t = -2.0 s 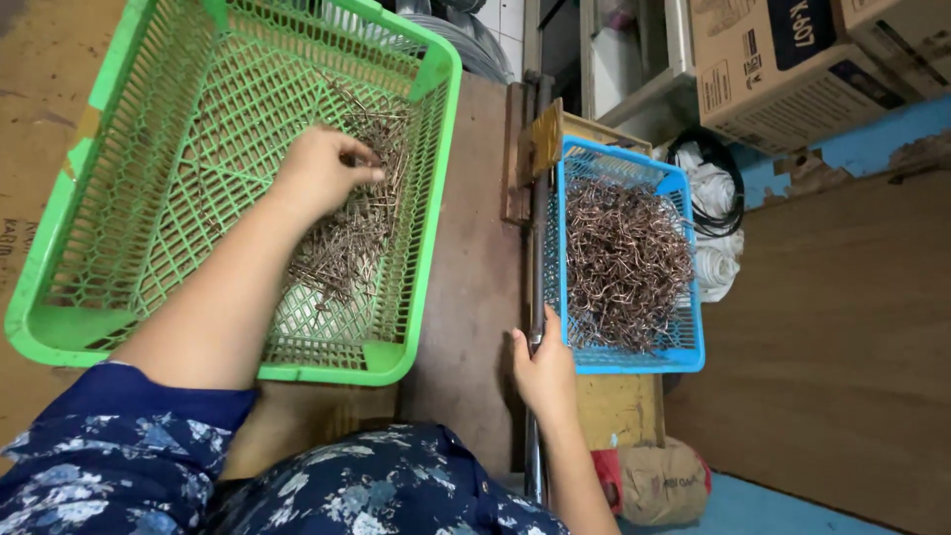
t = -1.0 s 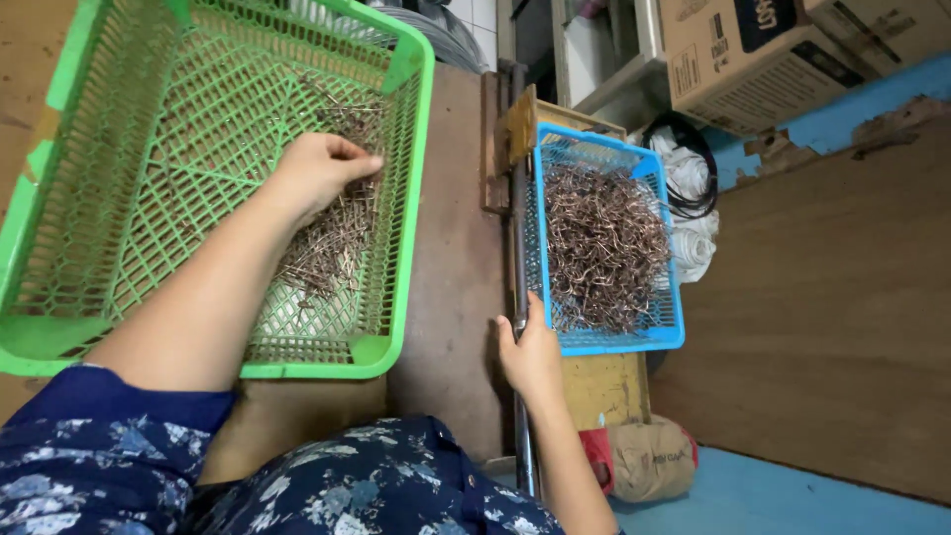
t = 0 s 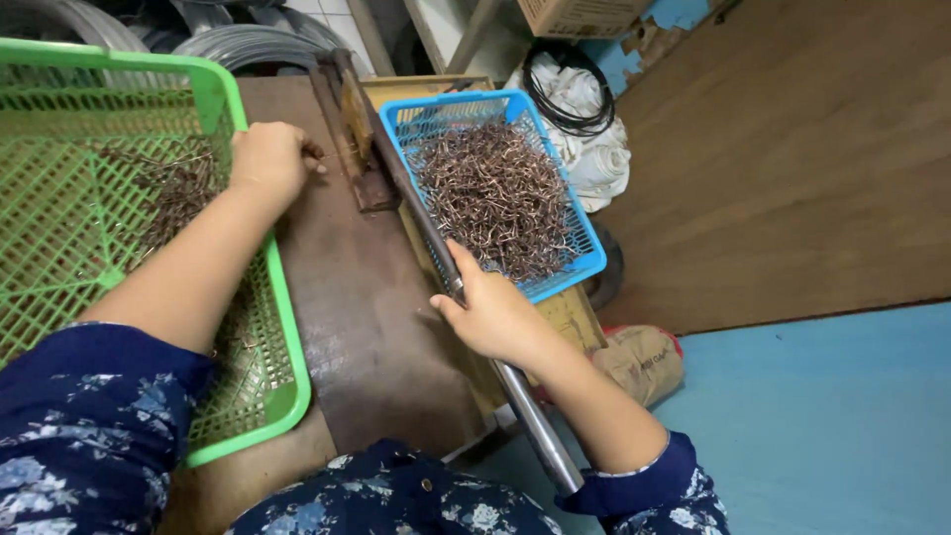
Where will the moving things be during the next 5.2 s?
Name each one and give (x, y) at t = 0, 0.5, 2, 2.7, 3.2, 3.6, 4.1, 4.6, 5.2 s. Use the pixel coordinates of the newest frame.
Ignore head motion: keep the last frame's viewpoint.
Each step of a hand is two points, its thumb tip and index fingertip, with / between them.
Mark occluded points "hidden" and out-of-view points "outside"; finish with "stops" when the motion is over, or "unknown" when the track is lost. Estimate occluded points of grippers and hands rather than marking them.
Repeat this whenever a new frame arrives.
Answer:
long steel lever handle: (453, 279) (443, 281) (431, 284) (422, 280) (428, 286) (424, 278) (429, 282) (436, 278) (425, 282)
small bunch of copper wire pieces: (319, 159) (371, 151) hidden hidden hidden hidden hidden hidden hidden
left hand: (311, 165)/(315, 162) (352, 169)/(351, 154) (490, 257)/(479, 214) (481, 251)/(478, 215) (481, 248)/(477, 203) (342, 159)/(341, 143) (341, 155)/(345, 155) (303, 215)/(299, 207) (375, 188)/(302, 96)
right hand: (435, 307)/(447, 245) (436, 315)/(449, 259) (427, 316)/(443, 289) (429, 313)/(442, 293) (420, 319)/(441, 286) (423, 321)/(439, 271) (426, 324)/(438, 268) (436, 326)/(450, 273) (429, 329)/(439, 280)

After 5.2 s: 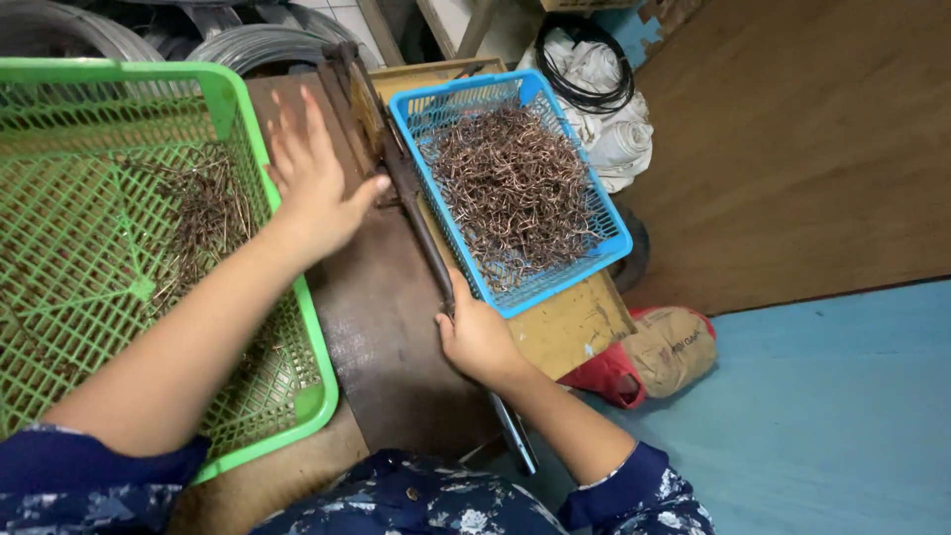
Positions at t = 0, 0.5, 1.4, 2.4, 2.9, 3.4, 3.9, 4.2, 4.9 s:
long steel lever handle: (440, 273) (444, 273) (464, 260) (454, 266) (457, 266) (454, 269) (484, 267) (476, 270) (450, 267)
small bunch of copper wire pieces: hidden hidden hidden (239, 203) (255, 210) (307, 187) (349, 158) (368, 151) (395, 140)
left hand: (385, 180)/(307, 89) (309, 220)/(206, 161) (265, 246)/(245, 235) (245, 199)/(265, 197) (274, 212)/(267, 201) (299, 215)/(301, 207) (326, 162)/(327, 170) (358, 159)/(362, 151) (370, 160)/(347, 92)
right hand: (445, 321)/(453, 270) (448, 316)/(455, 266) (464, 296)/(468, 250) (458, 302)/(464, 255) (463, 303)/(466, 255) (451, 306)/(453, 242) (469, 298)/(466, 227) (474, 306)/(474, 234) (456, 313)/(458, 252)

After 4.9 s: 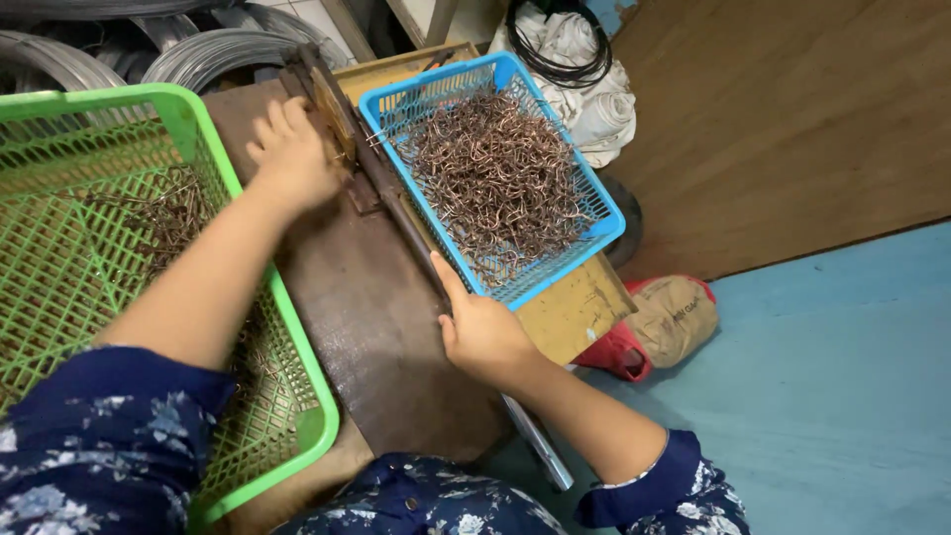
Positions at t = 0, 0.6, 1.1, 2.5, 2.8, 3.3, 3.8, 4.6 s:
long steel lever handle: (434, 276) (441, 282) (443, 285) (424, 270) (422, 273) (468, 255) (427, 276) (421, 277)
small bunch of copper wire pieces: (361, 144) (361, 144) hidden (333, 159) (330, 163) (347, 172) hidden hidden
left hand: (338, 172)/(304, 104) (507, 238)/(493, 187) (500, 238)/(492, 187) (318, 166)/(316, 159) (321, 161)/(316, 157) (327, 173)/(330, 170) (273, 260)/(274, 253) (310, 294)/(241, 196)
right hand: (446, 323)/(441, 259) (432, 328)/(453, 280) (441, 323)/(456, 285) (438, 322)/(435, 261) (435, 328)/(433, 263) (449, 278)/(444, 200) (432, 329)/(432, 258) (431, 328)/(434, 262)

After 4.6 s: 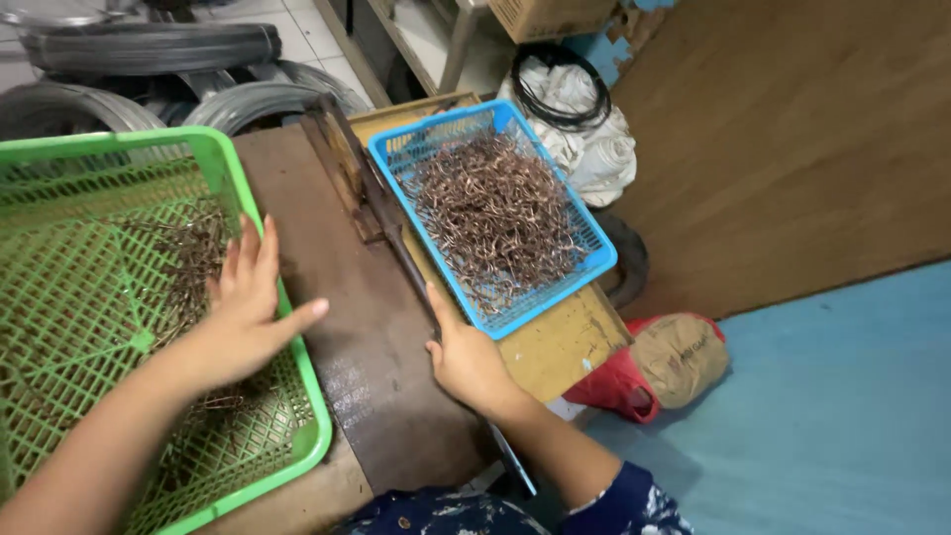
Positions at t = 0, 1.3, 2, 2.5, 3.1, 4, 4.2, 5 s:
long steel lever handle: (426, 297) (442, 289) (435, 289) (435, 292) (436, 292) (435, 291) (437, 290) (450, 297)
small bunch of copper wire pieces: hidden hidden (185, 237) (193, 238) (219, 245) (217, 254) (227, 257) hidden
left hand: (322, 302)/(270, 213) (207, 294)/(182, 243) (215, 249)/(203, 225) (210, 244)/(208, 225) (234, 258)/(211, 235) (222, 260)/(204, 244) (231, 269)/(220, 250) (313, 196)/(313, 201)
right hand: (433, 347)/(439, 284) (440, 330)/(441, 271) (433, 328)/(437, 273) (431, 329)/(434, 273) (433, 331)/(437, 274) (434, 331)/(438, 275) (433, 332)/(438, 274) (456, 330)/(445, 264)

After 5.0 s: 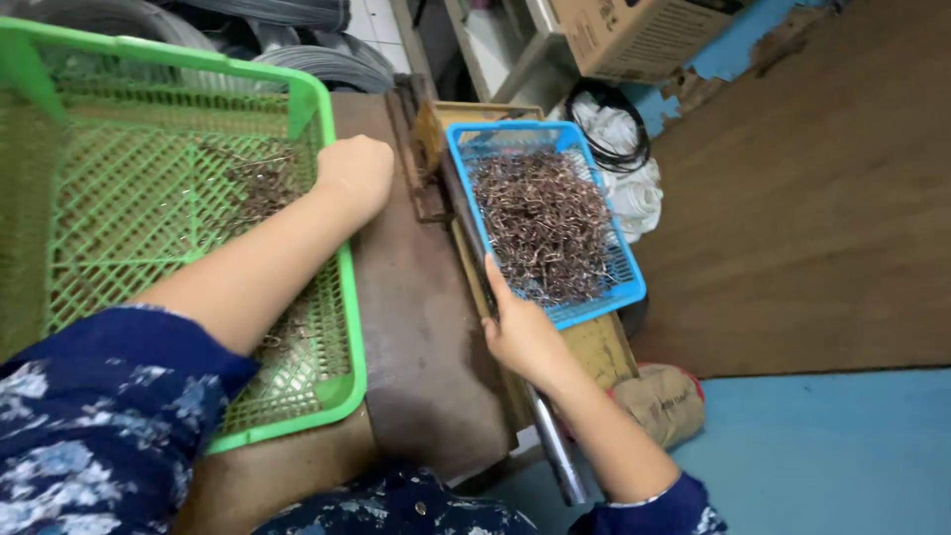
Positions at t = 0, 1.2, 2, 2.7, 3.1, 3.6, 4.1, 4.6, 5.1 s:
long steel lever handle: (489, 294) (504, 280) (482, 283) (485, 296) (486, 297) (480, 297) (480, 297) (477, 291) (480, 280)
left hand: (374, 167)/(371, 173) (406, 169)/(410, 167) (409, 177)/(414, 169) (543, 267)/(540, 228) (537, 268)/(536, 231) (527, 279)/(533, 241) (526, 275)/(538, 239) (499, 240)/(505, 216) (408, 164)/(405, 163)
right hand: (488, 327)/(491, 262) (504, 321)/(505, 252) (484, 325)/(487, 265) (478, 321)/(491, 297) (475, 325)/(492, 294) (473, 327)/(489, 307) (479, 328)/(490, 317) (473, 326)/(490, 290) (475, 326)/(486, 269)

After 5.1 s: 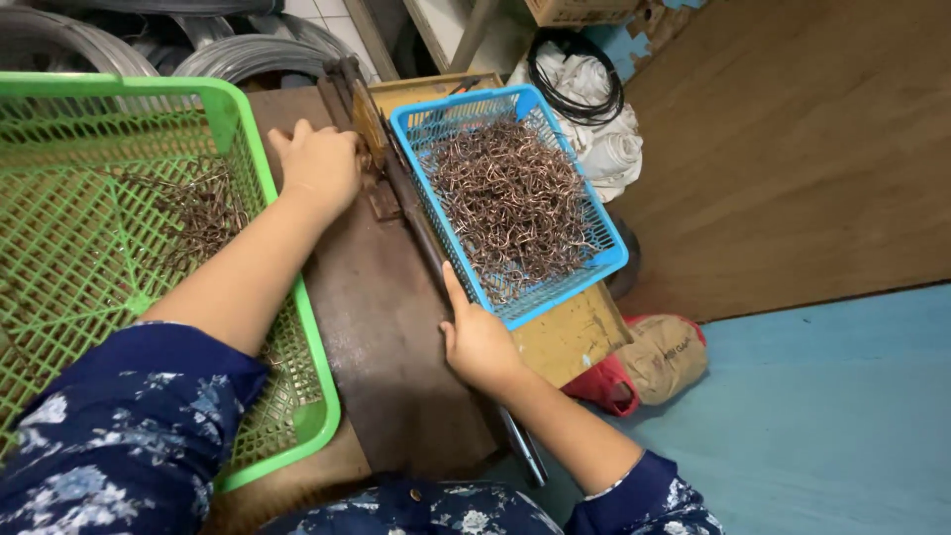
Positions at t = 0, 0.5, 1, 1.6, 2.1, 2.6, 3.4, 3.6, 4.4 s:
long steel lever handle: (444, 279) (479, 274) (448, 276) (448, 288) (460, 269) (445, 269) (452, 286) stops
left hand: (354, 160)/(351, 159) (369, 230)/(363, 227) (344, 216)/(333, 219) (332, 207)/(279, 156) (278, 235)/(195, 198) (241, 247)/(188, 228) (233, 241)/(227, 185) (224, 223)/(231, 200) (234, 234)/(228, 221)
right hand: (446, 328)/(449, 266) (468, 304)/(465, 228) (450, 330)/(458, 267) (448, 333)/(457, 269) (461, 315)/(469, 252) (448, 316)/(456, 255) (447, 324)/(453, 262) stops

